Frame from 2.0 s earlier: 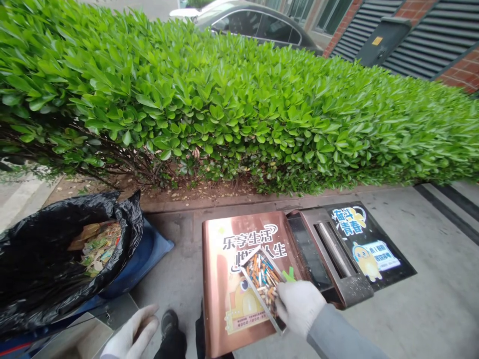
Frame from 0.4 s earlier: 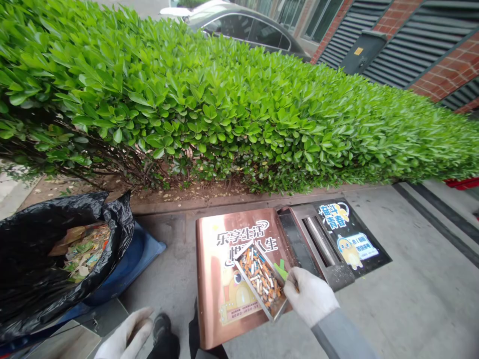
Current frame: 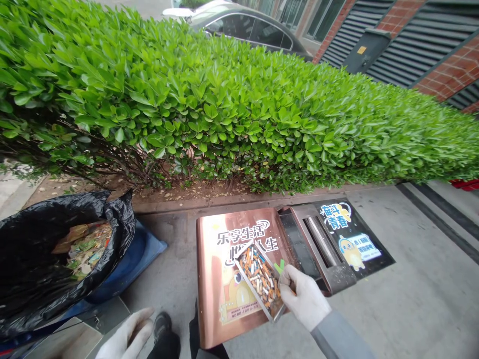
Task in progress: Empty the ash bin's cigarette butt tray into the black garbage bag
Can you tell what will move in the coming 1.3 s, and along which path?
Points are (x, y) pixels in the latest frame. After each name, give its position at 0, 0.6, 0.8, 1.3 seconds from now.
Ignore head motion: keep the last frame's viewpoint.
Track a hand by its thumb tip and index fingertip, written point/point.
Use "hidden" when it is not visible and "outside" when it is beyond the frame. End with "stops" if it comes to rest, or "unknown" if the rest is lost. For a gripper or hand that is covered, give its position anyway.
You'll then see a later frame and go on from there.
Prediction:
left hand: (147, 320)/(150, 313) (157, 315)/(159, 308) stops
right hand: (284, 284)/(288, 288) (277, 280)/(273, 283) (271, 286)/(271, 291) unknown

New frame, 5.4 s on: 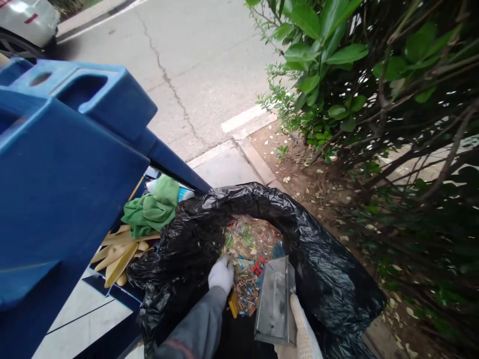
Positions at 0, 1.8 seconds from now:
rectangular metal ashtray: (275, 301) (281, 312)
left hand: (231, 265)/(235, 261) (278, 302)/(276, 300)
right hand: (290, 300)/(279, 291) (287, 311)/(281, 303)

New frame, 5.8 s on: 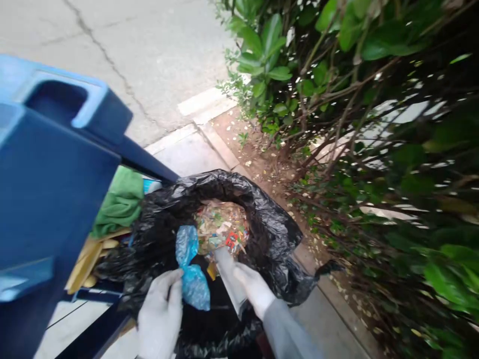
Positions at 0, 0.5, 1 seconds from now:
crumpled blue plastic piece: (191, 269) (233, 275) (222, 307)
left hand: (177, 282)/(179, 277) (237, 285)/(234, 279) (225, 308)/(229, 314)
right hand: (230, 273)/(225, 270) (244, 274)/(234, 274) (231, 281)/(226, 266)

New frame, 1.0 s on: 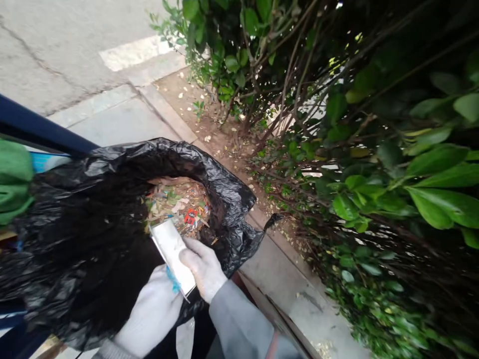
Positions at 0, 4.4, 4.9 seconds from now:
rectangular metal ashtray: (173, 257) (169, 234) (166, 235)
green cleaning cloth: (13, 179) (157, 220) (170, 234)
crumpled blue plastic piece: (173, 280) (31, 265) (31, 265)
left hand: (176, 280)/(183, 284) (161, 262)/(146, 276) unknown
right hand: (180, 254)/(175, 241) (172, 227)/(165, 229) (163, 229)/(169, 210)

